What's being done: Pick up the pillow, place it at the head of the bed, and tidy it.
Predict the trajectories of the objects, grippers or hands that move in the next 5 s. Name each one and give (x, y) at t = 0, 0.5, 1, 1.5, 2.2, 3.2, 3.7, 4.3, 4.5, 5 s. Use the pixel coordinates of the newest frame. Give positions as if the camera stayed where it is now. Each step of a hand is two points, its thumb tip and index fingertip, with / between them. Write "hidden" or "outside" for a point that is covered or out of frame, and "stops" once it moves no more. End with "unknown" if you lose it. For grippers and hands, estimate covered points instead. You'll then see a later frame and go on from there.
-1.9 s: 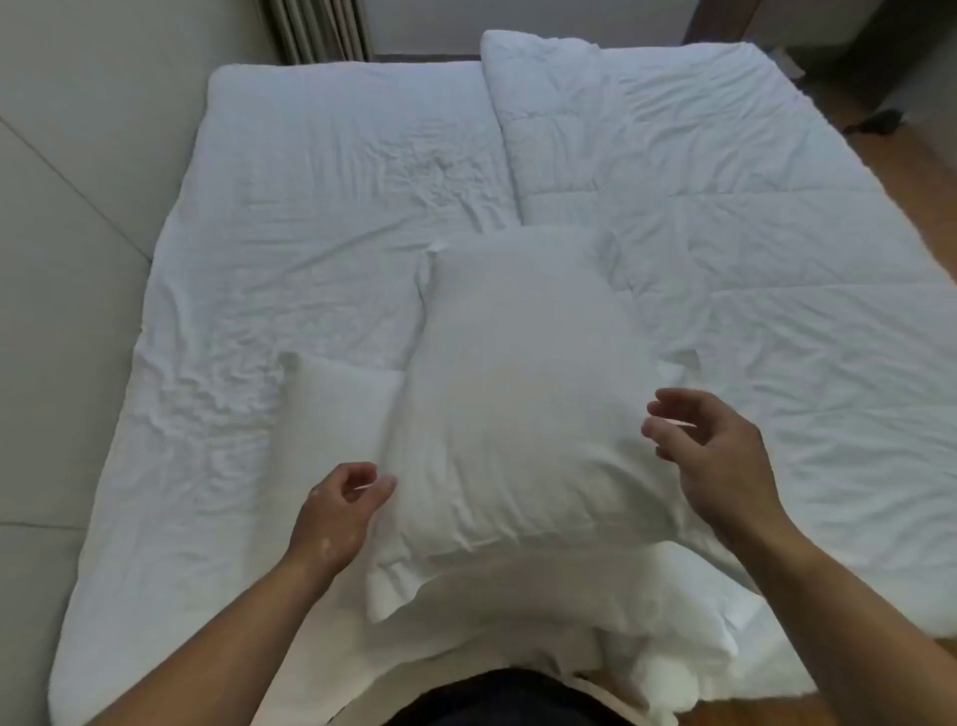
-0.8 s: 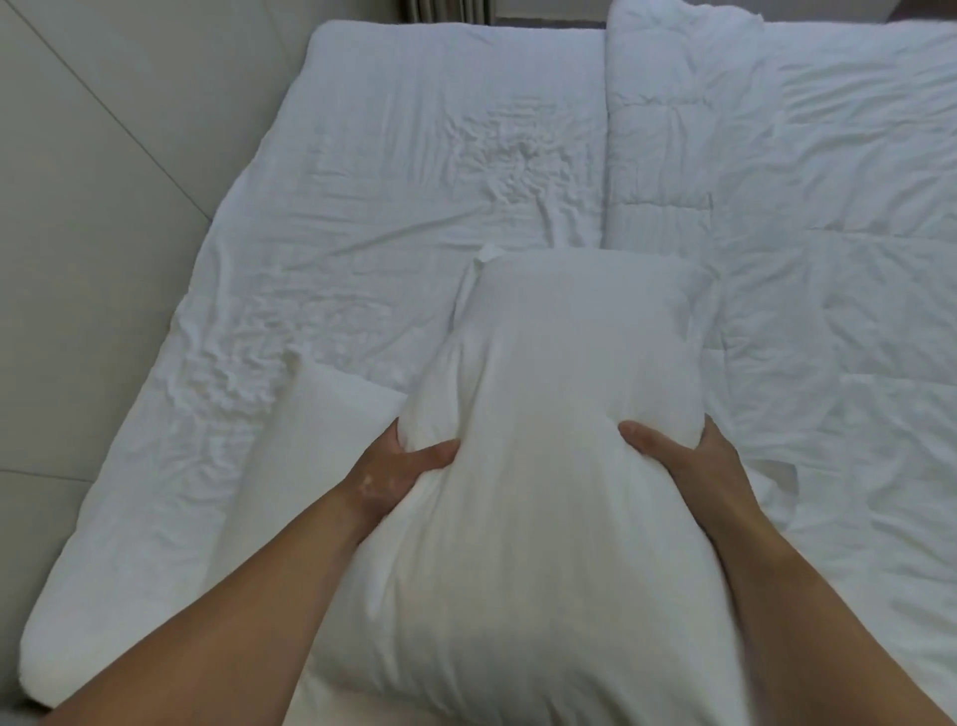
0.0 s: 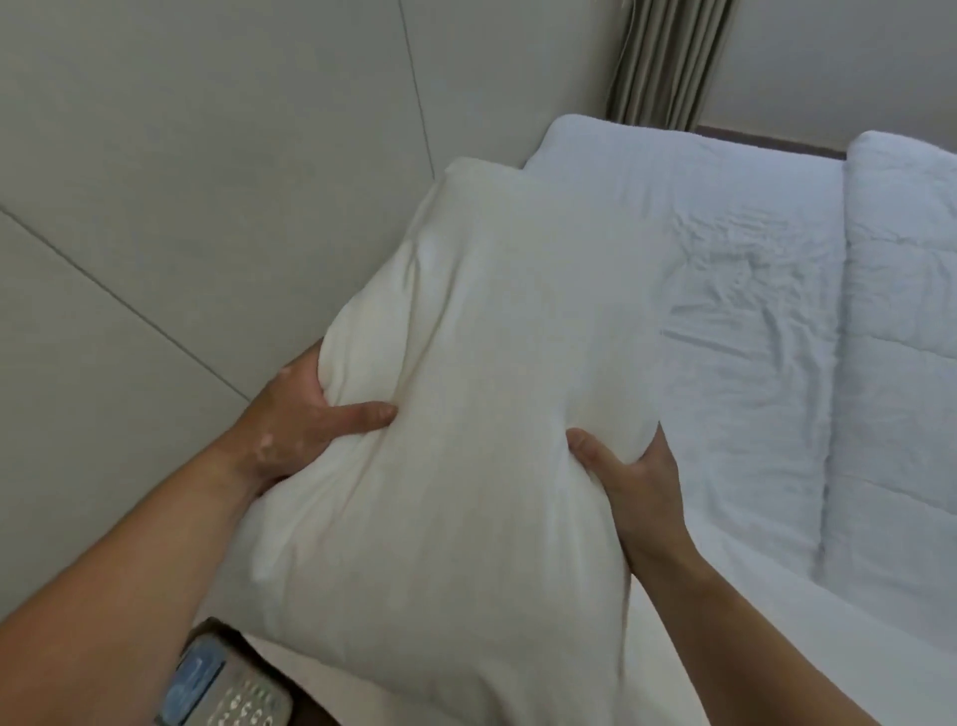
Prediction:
white pillow with flanged edges: (471, 434) (307, 438) (325, 464) (304, 468) (329, 476) (311, 442) (320, 442) (310, 432) stops
left hand: (404, 420)/(379, 346) (241, 418)/(222, 356) (256, 480)/(227, 423) (229, 489)/(187, 443) (220, 527)/(185, 521) (179, 500)/(141, 497) (190, 507)/(142, 505) (295, 486)/(257, 445) (442, 533)/(408, 492) (589, 674)/(535, 619)
right hand: (566, 436)/(600, 401) (365, 482)/(392, 453) (379, 511)/(389, 512) (342, 344)/(324, 298) (362, 344)/(360, 328) (349, 306)/(351, 290) (359, 316)/(359, 292) (481, 396)/(477, 339) (596, 493)/(612, 437) (740, 637)/(757, 571)

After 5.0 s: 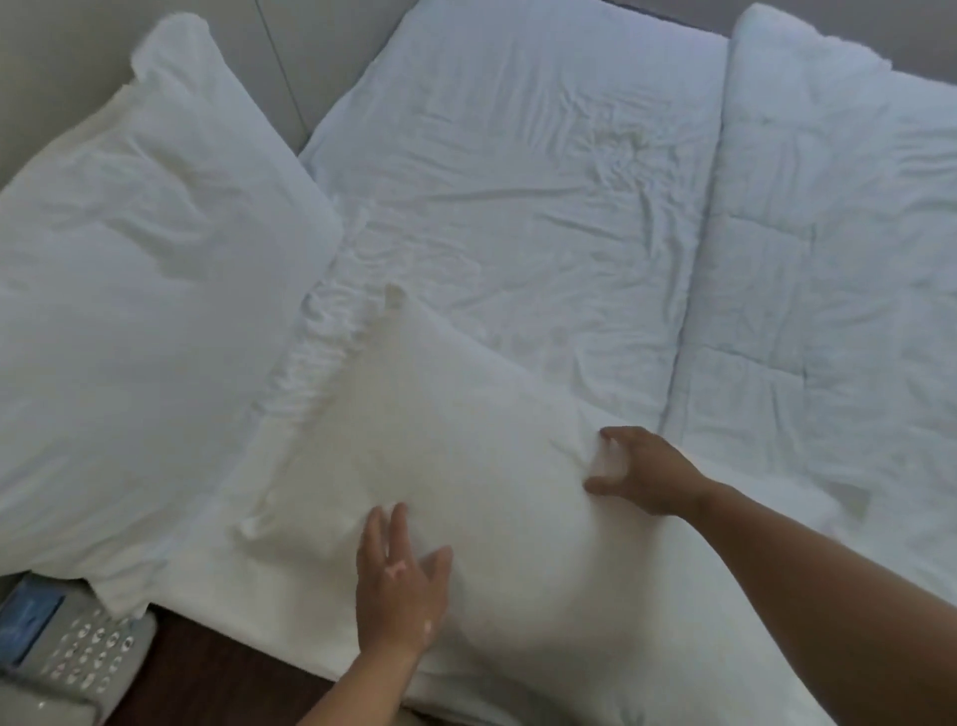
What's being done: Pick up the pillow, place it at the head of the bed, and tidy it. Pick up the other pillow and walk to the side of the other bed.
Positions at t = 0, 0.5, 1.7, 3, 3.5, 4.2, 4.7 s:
plain white pillow: (531, 539) (531, 537) (625, 562) outside outside outside outside
left hand: (444, 540)/(395, 501) (486, 562)/(441, 586) (572, 574)/(535, 514) unknown
right hand: (581, 488)/(606, 432) (560, 464)/(578, 413) (731, 584)/(754, 557) unknown

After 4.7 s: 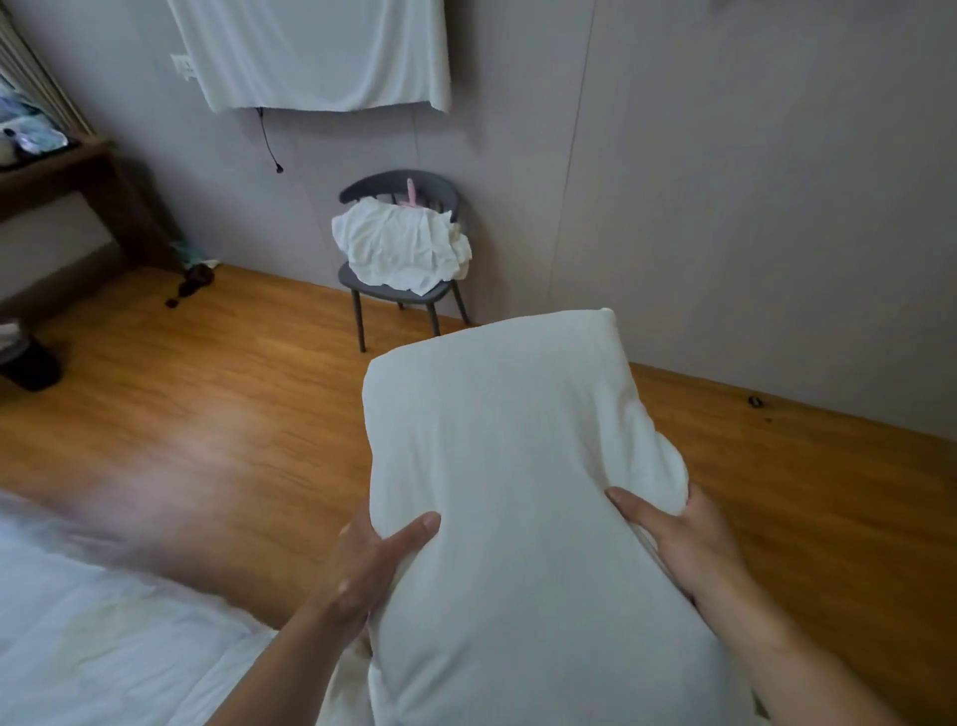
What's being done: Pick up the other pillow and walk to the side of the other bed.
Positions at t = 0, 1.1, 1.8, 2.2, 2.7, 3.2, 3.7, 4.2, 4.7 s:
plain white pillow: (526, 531) (240, 270) (1, 245) outside outside outside outside outside outside
left hand: (443, 519)/(424, 483) (190, 276)/(160, 280) outside outside outside outside outside outside outside
right hand: (604, 497)/(632, 467) (265, 233)/(279, 232) (13, 200)/(53, 202) outside outside outside outside outside outside

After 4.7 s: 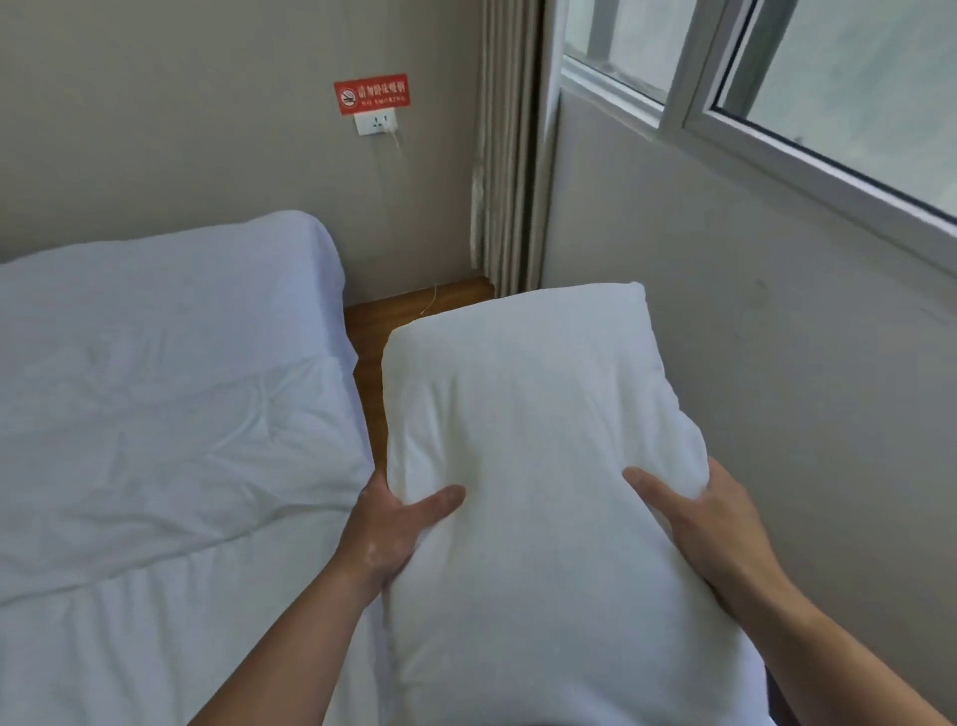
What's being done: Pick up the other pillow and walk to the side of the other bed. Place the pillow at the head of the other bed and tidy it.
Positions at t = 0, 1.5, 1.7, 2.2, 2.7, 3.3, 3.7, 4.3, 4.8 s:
plain white pillow: (550, 501) (315, 169) (299, 149) (220, 150) (175, 179) (194, 241) (184, 229) (207, 236) (197, 230)
left hand: (469, 488)/(428, 458) (276, 180)/(253, 188) (262, 152)/(239, 174) (189, 151)/(161, 177) (152, 187)/(137, 217) (184, 243)/(174, 272) (150, 229)/(103, 246) (158, 220)/(152, 244) (143, 230)/(118, 238)
right hand: (632, 473)/(648, 454) (336, 136)/(347, 139) (316, 119)/(323, 116) (227, 124)/(231, 123) (156, 143)/(163, 153) (177, 218)/(185, 225) (182, 202)/(191, 218) (217, 208)/(227, 223) (230, 209)/(238, 215)

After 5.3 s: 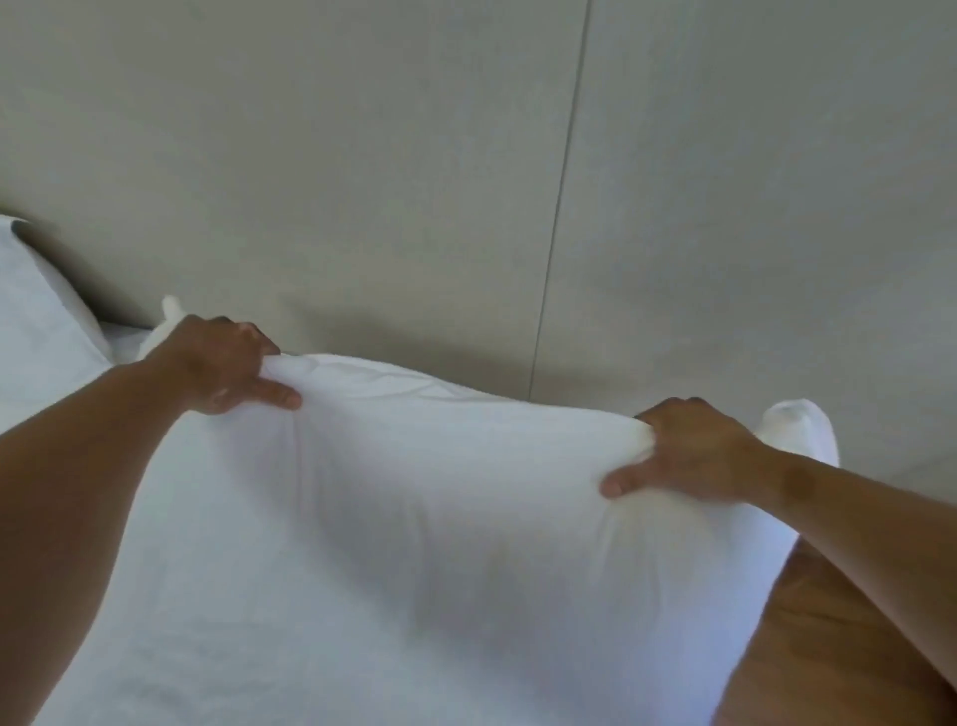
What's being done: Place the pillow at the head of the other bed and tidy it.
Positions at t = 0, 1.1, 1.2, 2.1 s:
plain white pillow: (464, 524) (459, 403) (447, 397) (458, 395)
left hand: (312, 404)/(277, 366) (297, 319)/(287, 300) (280, 325)/(273, 303) (325, 303)/(319, 257)
right hand: (598, 496)/(619, 461) (670, 390)/(671, 356) (667, 372)/(671, 342) (636, 378)/(641, 333)

